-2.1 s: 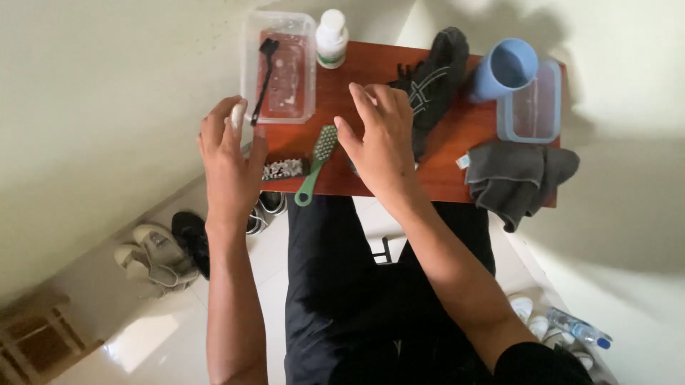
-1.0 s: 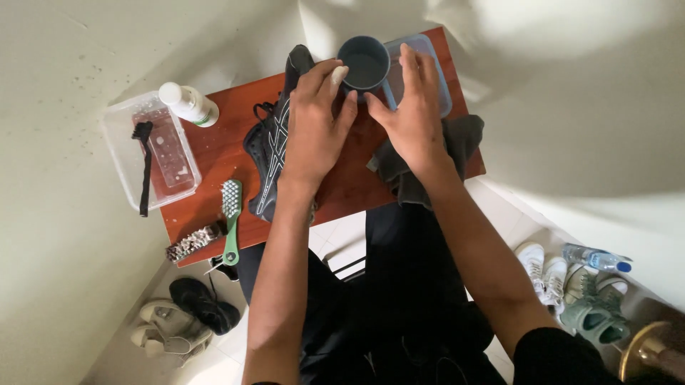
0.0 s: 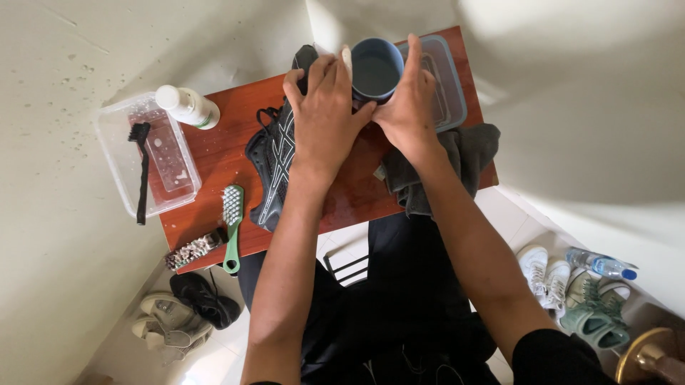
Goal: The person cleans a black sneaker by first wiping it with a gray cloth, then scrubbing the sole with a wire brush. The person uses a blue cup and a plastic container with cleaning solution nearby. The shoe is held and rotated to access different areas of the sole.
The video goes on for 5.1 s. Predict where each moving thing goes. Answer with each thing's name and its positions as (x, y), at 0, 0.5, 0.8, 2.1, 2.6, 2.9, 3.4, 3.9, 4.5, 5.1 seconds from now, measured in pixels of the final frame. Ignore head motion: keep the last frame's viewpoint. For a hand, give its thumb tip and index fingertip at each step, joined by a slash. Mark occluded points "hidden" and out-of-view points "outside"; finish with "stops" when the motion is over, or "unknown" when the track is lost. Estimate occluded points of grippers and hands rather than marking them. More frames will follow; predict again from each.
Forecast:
blue plastic cup: (375, 72) (377, 70) (382, 61) (167, 142) (126, 169) (132, 170) (148, 169) (141, 168) (137, 167) (136, 167)
left hand: (369, 105)/(343, 54) (368, 109)/(351, 60) (381, 92)/(351, 42) (192, 177)/(106, 145) (149, 209)/(76, 181) (121, 220)/(69, 200) (112, 220)/(92, 199) (104, 223)/(78, 203) (103, 223)/(76, 200) (102, 223)/(70, 200)
right hand: (371, 102)/(411, 37) (367, 102)/(391, 49) (370, 100)/(412, 32) (161, 177)/(150, 107) (141, 194)/(112, 136) (141, 200)/(108, 144) (153, 193)/(114, 136) (148, 190)/(110, 141) stops

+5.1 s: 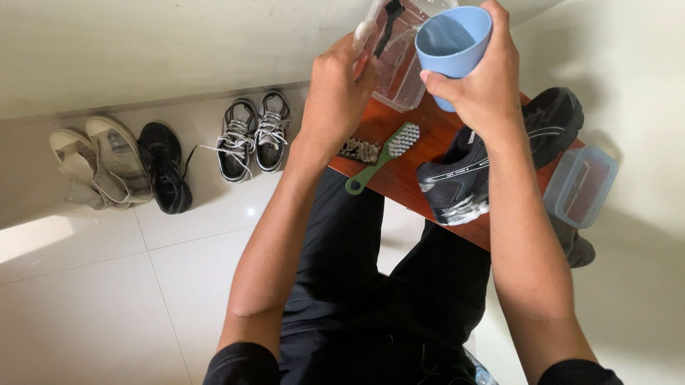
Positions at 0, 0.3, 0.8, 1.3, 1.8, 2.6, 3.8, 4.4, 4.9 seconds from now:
blue plastic cup: (452, 53) (453, 53) (465, 47) (555, 52) (667, 116) (612, 162) (582, 157) stops
left hand: (367, 62)/(384, 19) (368, 62)/(383, 32) (374, 54)/(389, 17) (435, 61)/(458, 28) (647, 151)/(655, 97) (663, 177)/(626, 141) (680, 226)/(634, 166) (589, 211)/(577, 169) (510, 239)/(504, 207)
right hand: (424, 75)/(474, 14) (426, 74)/(474, 12) (439, 68)/(488, 1) (534, 70)/(633, 3) (634, 127)/outside (587, 162)/(652, 162) (597, 180)/(684, 166) (532, 170)/(590, 141) (496, 214)/(537, 192)

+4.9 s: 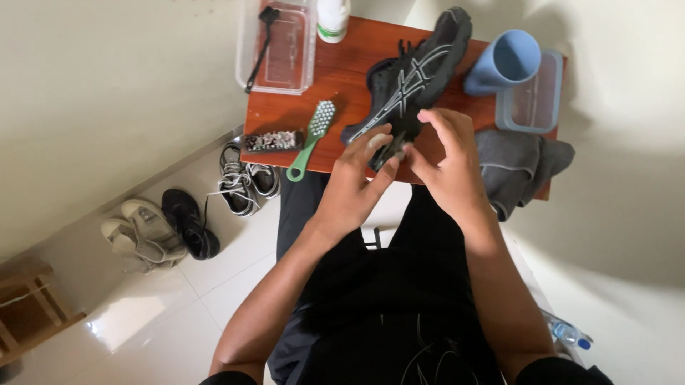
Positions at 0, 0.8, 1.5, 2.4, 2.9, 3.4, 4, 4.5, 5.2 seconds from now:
black sneaker with white stripes: (412, 86) (412, 86) (412, 86) (412, 86) (413, 79) (401, 89) (399, 79) (407, 84) (403, 80)
gray cloth: (516, 166) (527, 156) (503, 166) (462, 141) (446, 160) (453, 166) (437, 125) (444, 154) (447, 152)
left hand: (397, 160)/(393, 135) (481, 173)/(485, 149) (490, 130)/(503, 116) (394, 187)/(370, 120) (381, 177)/(371, 123) (396, 166)/(370, 114) (373, 139)/(350, 98) (397, 161)/(359, 100) (397, 152)/(358, 98)
right hand: (404, 146)/(421, 110) (497, 157)/(499, 151) (537, 129)/(522, 133) (449, 133)/(439, 116) (381, 171)/(377, 154) (476, 177)/(459, 176) (456, 104)/(450, 94) (399, 146)/(389, 133) (437, 80)/(472, 59)

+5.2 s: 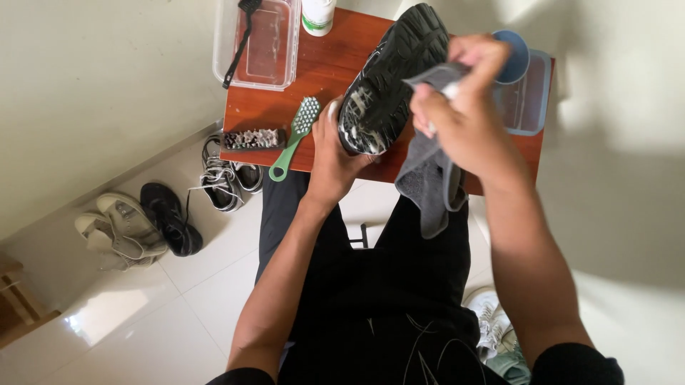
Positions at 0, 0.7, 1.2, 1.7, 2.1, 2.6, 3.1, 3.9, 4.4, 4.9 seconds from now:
black sneaker with white stripes: (390, 80) (397, 66) (392, 79) (396, 71) (394, 76) (401, 69) (394, 79) (405, 87) (411, 80) (411, 80)
gray cloth: (431, 160) (416, 179) (413, 186) (419, 176) (429, 160) (414, 182) (421, 179) (466, 144) (492, 128) (571, 154)
left hand: (383, 155)/(342, 98) (383, 151)/(345, 100) (387, 155)/(344, 98) (379, 168)/(350, 106) (381, 167)/(353, 107) (381, 167)/(353, 106) (376, 158)/(350, 94) (320, 148)/(353, 106) (429, 180)/(399, 132) (428, 168)/(430, 156)
right hand: (423, 85)/(459, 65) (350, 96)/(356, 100) (401, 134)/(384, 127) (366, 115)/(351, 104) (369, 127)/(364, 117) (371, 105)/(369, 92) (413, 143)/(401, 124) (513, 60)/(515, 55) (554, 32)/(553, 31) outside

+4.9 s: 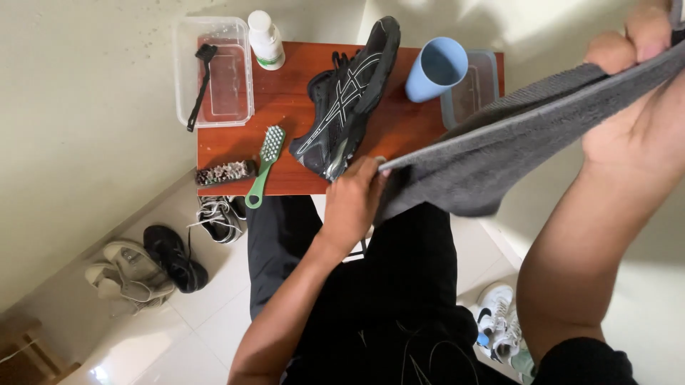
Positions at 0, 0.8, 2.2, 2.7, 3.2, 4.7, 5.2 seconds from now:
gray cloth: (503, 144) (587, 118) (419, 158) (427, 162) (427, 164) (407, 166) (382, 170)
left hand: (386, 176)/(387, 164) (621, 37)/(603, 40) (307, 172)/(314, 152) (343, 191)/(318, 147) (330, 173)/(302, 139) (342, 173)/(293, 133) (330, 170)/(294, 132)
right hand: outside/(648, 51) outside/(658, 102) (332, 182)/(323, 181) (400, 156)/(386, 142) (369, 141)/(369, 127) (382, 161)/(378, 150) (318, 203)/(305, 200)

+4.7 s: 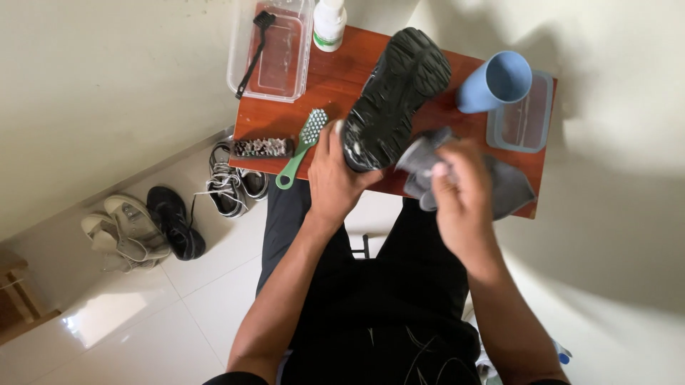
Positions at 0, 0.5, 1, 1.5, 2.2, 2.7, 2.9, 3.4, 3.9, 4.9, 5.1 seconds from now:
black sneaker with white stripes: (394, 99) (394, 100) (405, 83) (397, 90) (377, 94) (390, 93) (388, 97) (392, 94) (395, 99) (406, 100) (406, 100)
gray cloth: (466, 174) (443, 174) (408, 161) (384, 152) (413, 124) (371, 157) (459, 147) (493, 134) (500, 134) (581, 143) (538, 181)
left hand: (385, 169)/(344, 119) (372, 164)/(343, 119) (363, 159)/(353, 130) (367, 161)/(346, 123) (383, 160)/(341, 116) (366, 163)/(334, 115) (368, 166)/(338, 109) (378, 161)/(348, 120) (351, 168)/(378, 144) (452, 155)/(494, 140) (477, 182)/(488, 150)
right hand: (440, 165)/(437, 152) (367, 195)/(355, 190) (345, 114)/(341, 98) (350, 160)/(363, 133) (425, 100)/(456, 81) (380, 159)/(390, 155) (515, 134)/(504, 118) (557, 125)/(563, 121) (568, 117)/(566, 149) (683, 148)/(616, 115) (597, 180)/(585, 159)

